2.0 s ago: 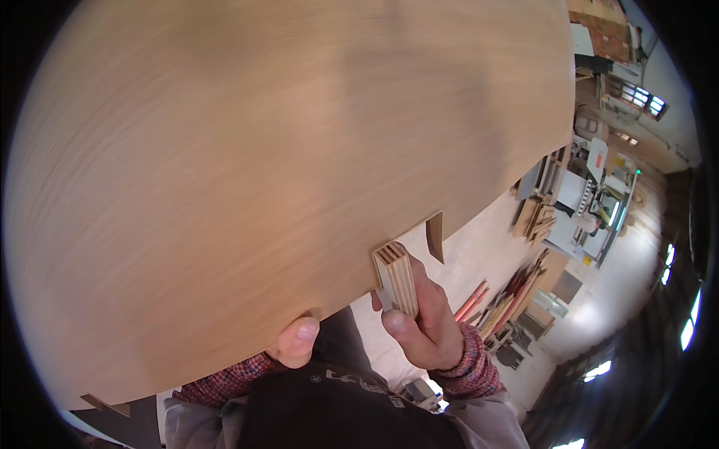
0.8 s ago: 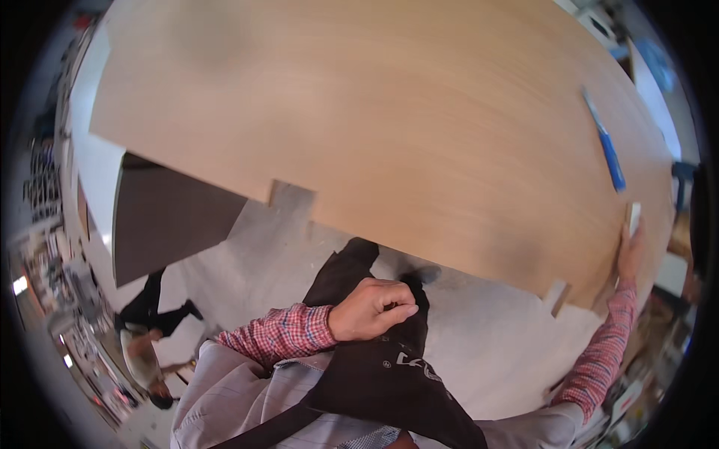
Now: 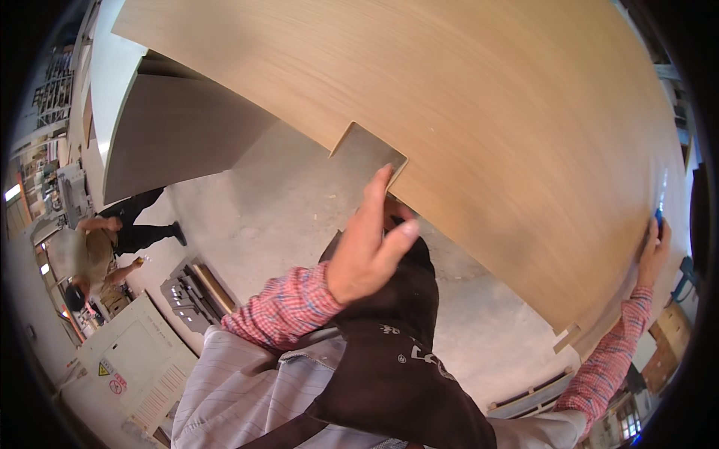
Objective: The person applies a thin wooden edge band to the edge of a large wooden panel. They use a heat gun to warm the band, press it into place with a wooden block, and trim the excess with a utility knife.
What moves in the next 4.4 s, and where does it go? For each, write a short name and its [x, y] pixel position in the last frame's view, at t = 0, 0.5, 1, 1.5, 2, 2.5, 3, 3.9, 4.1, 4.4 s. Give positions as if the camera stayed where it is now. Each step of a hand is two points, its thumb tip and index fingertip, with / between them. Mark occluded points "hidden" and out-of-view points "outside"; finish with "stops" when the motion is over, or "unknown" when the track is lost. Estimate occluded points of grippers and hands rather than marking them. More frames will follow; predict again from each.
blue utility knife: [659, 213] [616, 312] [478, 285] [391, 208] [373, 224] [429, 254] [415, 218] [355, 290] [390, 309] [418, 307]
left hand: [409, 225]/[388, 169] [333, 154]/[319, 73] [366, 175]/[382, 86] [357, 148]/[363, 74] [359, 139]/[369, 87] [301, 70]/[326, 48] [310, 65]/[331, 47] [313, 101]/[335, 65] [353, 138]/[391, 94] [346, 122]/[385, 88]
right hand: [656, 222]/[660, 217] [615, 331]/[613, 291] [445, 298]/[466, 269] [349, 201]/[368, 181] [327, 207]/[348, 195] [411, 273]/[432, 236] [422, 237]/[426, 197] [358, 293]/[372, 282] [370, 319]/[391, 304] [397, 306]/[420, 288]

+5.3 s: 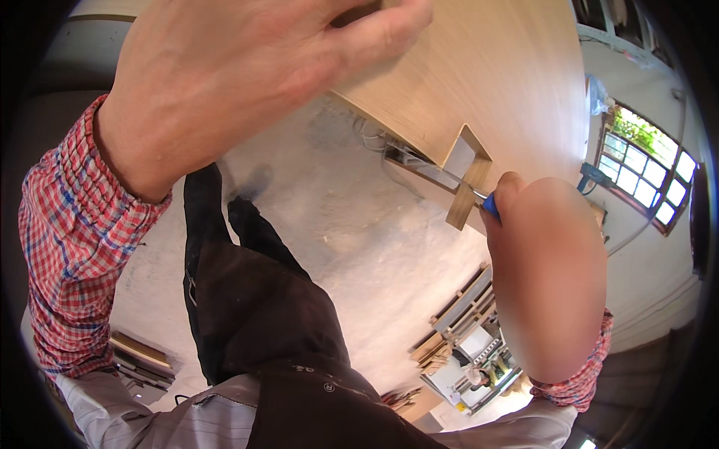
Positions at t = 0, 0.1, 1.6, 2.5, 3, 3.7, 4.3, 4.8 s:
blue utility knife: [485, 202] [483, 200] [467, 188] [462, 179] [462, 280] [415, 271] [396, 264] [441, 254]
left hand: [347, 24]/outside [364, 25]/[402, 2] [356, 26]/outside [347, 26]/outside [336, 108]/[419, 56] [405, 159]/[469, 178] [406, 168]/[470, 195] [435, 140]/[477, 191]
right hand: [492, 210]/[503, 193] [494, 211]/[508, 198] [469, 209]/[490, 197] [464, 200]/[483, 185] [463, 297]/[479, 281] [415, 266]/[406, 255] [405, 264]/[387, 242] [449, 244]/[425, 234]

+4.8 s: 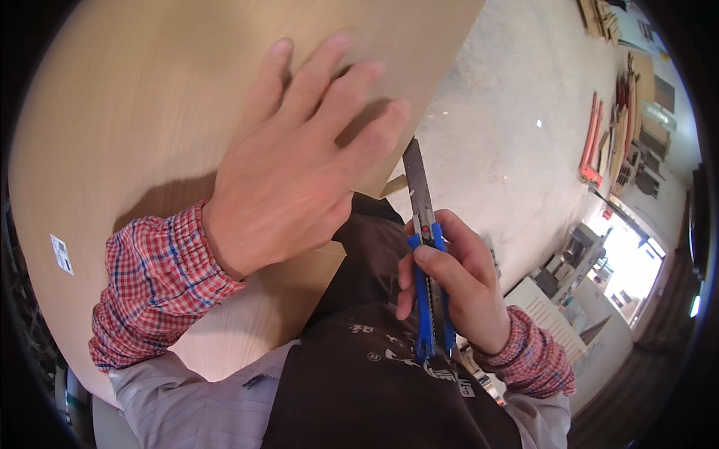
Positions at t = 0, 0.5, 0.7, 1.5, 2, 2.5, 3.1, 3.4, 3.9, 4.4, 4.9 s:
blue utility knife: [427, 245] [406, 262] [405, 262] [386, 245] [341, 261] [326, 263] [325, 258] [322, 252] [374, 217] [416, 216] [434, 192]
left hand: [319, 179]/[394, 107] [343, 178]/[410, 116] [347, 179]/[411, 118] [323, 214]/[358, 127] [337, 380]/[302, 266] [332, 374]/[272, 274] [338, 364]/[284, 271] [329, 354]/[286, 262] [349, 343]/[296, 246] [335, 183]/[398, 98] [343, 179]/[317, 99]
right hand: [417, 251]/[407, 237] [393, 276]/[393, 271] [388, 275]/[388, 267] [390, 240]/[367, 256] [333, 272]/[318, 272] [334, 266]/[324, 279] [334, 261]/[328, 280] [331, 249]/[323, 274] [377, 200]/[353, 212] [418, 210]/[398, 207] [434, 188]/[417, 184]

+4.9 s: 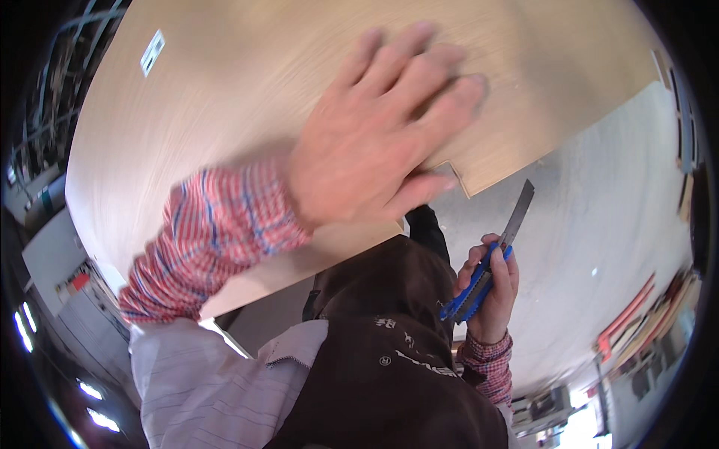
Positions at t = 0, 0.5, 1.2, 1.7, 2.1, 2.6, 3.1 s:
blue utility knife: [497, 254] [532, 253] [469, 217] [467, 212] [469, 212] [461, 203] [446, 165]
left hand: [447, 173]/[477, 87] [363, 227]/[335, 169] [356, 229]/[393, 159] [354, 216]/[402, 168] [365, 217]/[402, 167] [371, 226]/[403, 166] [374, 226]/[415, 177]
right hand: [500, 249]/[487, 237] [529, 260]/[518, 236] [482, 230]/[481, 204] [482, 221]/[479, 199] [484, 218]/[482, 196] [483, 207]/[476, 191] [481, 185]/[463, 159]

